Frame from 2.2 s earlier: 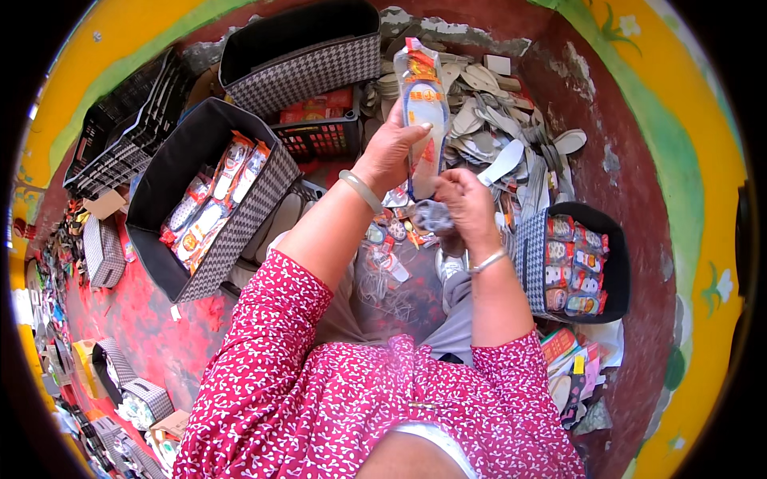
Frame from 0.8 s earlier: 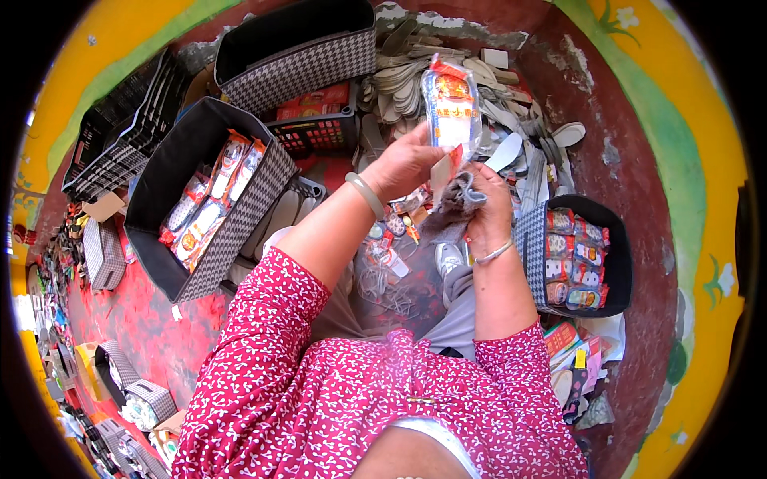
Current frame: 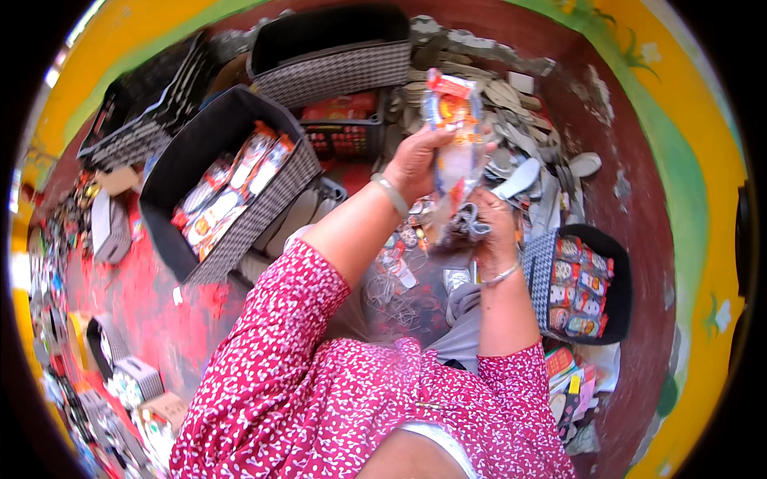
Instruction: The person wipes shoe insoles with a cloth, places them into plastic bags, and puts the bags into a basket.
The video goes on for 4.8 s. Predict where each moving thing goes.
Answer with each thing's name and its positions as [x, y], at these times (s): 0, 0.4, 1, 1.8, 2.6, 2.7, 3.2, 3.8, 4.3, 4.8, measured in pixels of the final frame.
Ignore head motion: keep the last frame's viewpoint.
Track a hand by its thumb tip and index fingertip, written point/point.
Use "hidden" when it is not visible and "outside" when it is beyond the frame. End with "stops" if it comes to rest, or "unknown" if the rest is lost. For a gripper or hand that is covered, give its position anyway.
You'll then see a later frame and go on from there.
blue-edged insoles in clear bag with red header: [455, 141] [475, 179] [488, 213] [479, 209] [460, 196] [465, 197] [461, 217] [455, 217] [447, 228] [457, 225]
gray wiping cloth: [461, 228] [496, 174] [517, 191] [498, 178] [544, 219] [547, 217] [505, 235] [544, 221] [515, 223] [515, 220]
left hand: [455, 129]/[473, 115] [465, 133]/[489, 146] [500, 197]/[512, 182] [496, 184]/[509, 186] [471, 185]/[487, 171] [475, 189]/[488, 171] [476, 211]/[491, 196] [462, 212]/[479, 200] [452, 227]/[466, 222] [466, 222]/[480, 216]
right hand: [472, 193]/[463, 188] [515, 182]/[516, 158] [529, 171]/[532, 154] [507, 175]/[513, 159] [570, 190]/[564, 185] [571, 190]/[566, 186] [525, 192]/[525, 180] [586, 201]/[571, 194] [545, 198]/[512, 187] [510, 198]/[512, 193]

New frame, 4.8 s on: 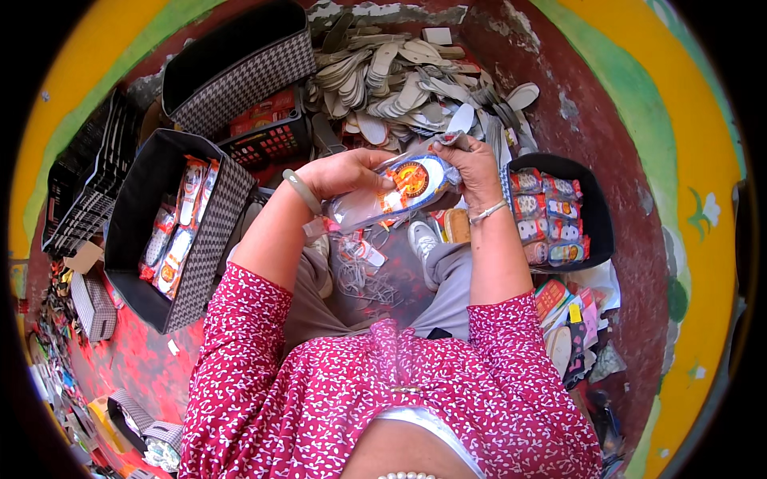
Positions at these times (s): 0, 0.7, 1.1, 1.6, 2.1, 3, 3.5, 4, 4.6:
blue-edged insoles in clear bag with red header: [389, 192] [370, 165] [393, 159] [382, 146] [339, 121] [356, 100] [348, 110] [381, 113] [405, 161]
gray wiping cloth: [448, 168] [499, 168] [471, 131] [378, 136] [343, 165] [398, 171] [385, 165] [358, 157] [437, 108]
left hand: [395, 186]/[412, 175] [375, 156]/[388, 144] [393, 153]/[405, 131] [377, 136]/[385, 112] [326, 113]/[332, 105] [351, 101]/[339, 75] [335, 93]/[350, 85] [354, 102]/[390, 108] [419, 159]/[420, 116]
right hand: [436, 147]/[437, 142] [537, 134]/[528, 131] [506, 120]/[495, 100] [382, 146]/[376, 120] [364, 182]/[337, 152] [398, 140]/[389, 130] [379, 167]/[380, 143] [379, 162]/[380, 122] [437, 113]/[442, 94]

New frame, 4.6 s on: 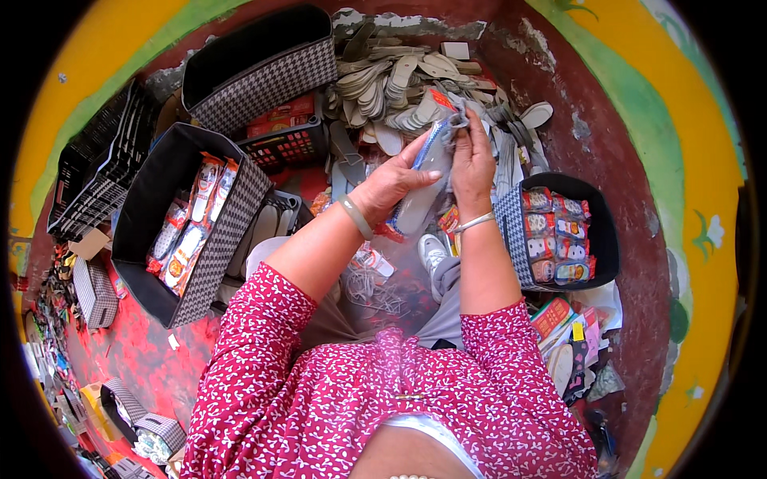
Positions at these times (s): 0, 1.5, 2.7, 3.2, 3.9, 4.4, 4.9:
blue-edged insoles in clear bag with red header: [424, 175] [327, 106] [323, 101] [316, 100] [328, 101] [393, 114] [395, 114]
gray wiping cloth: [457, 125] [461, 162] [452, 158] [461, 179] [443, 171] [418, 204] [424, 197]
left hand: [439, 174]/[440, 131] [327, 99]/[327, 81] [322, 95]/[329, 74] [314, 94]/[320, 71] [325, 95]/[343, 68] [402, 123]/[413, 104] [405, 121]/[418, 122]
right hand: [457, 130]/[462, 112] [481, 136]/[462, 129] [484, 138]/[468, 127] [483, 144]/[457, 135] [469, 149]/[445, 142] [395, 183]/[390, 175] [399, 165]/[388, 154]

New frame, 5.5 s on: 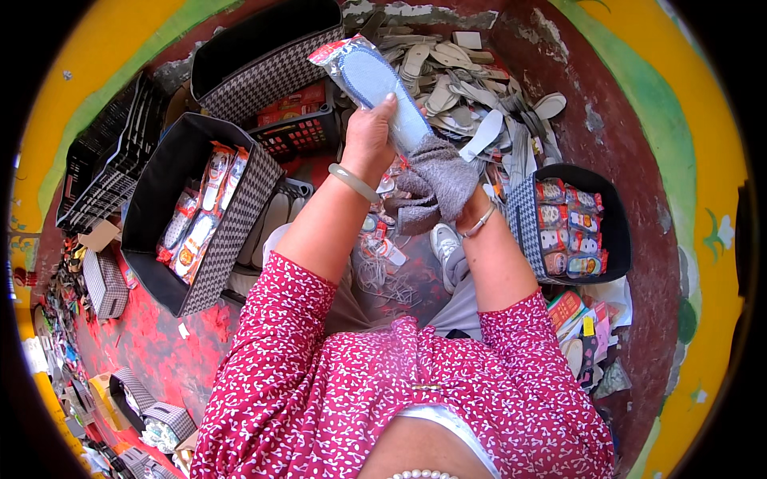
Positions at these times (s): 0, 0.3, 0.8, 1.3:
blue-edged insoles in clear bag with red header: [386, 102] [379, 98] [355, 95] [407, 93]
gray wiping cloth: [434, 183] [432, 182] [459, 166] [440, 177]
left hand: [390, 95]/[404, 97] [385, 93]/[397, 94] [362, 84]/[374, 81] [419, 108]/[424, 99]
right hand: [417, 158]/[403, 144] [415, 170]/[402, 157] [433, 174]/[441, 144] [423, 140]/[408, 125]

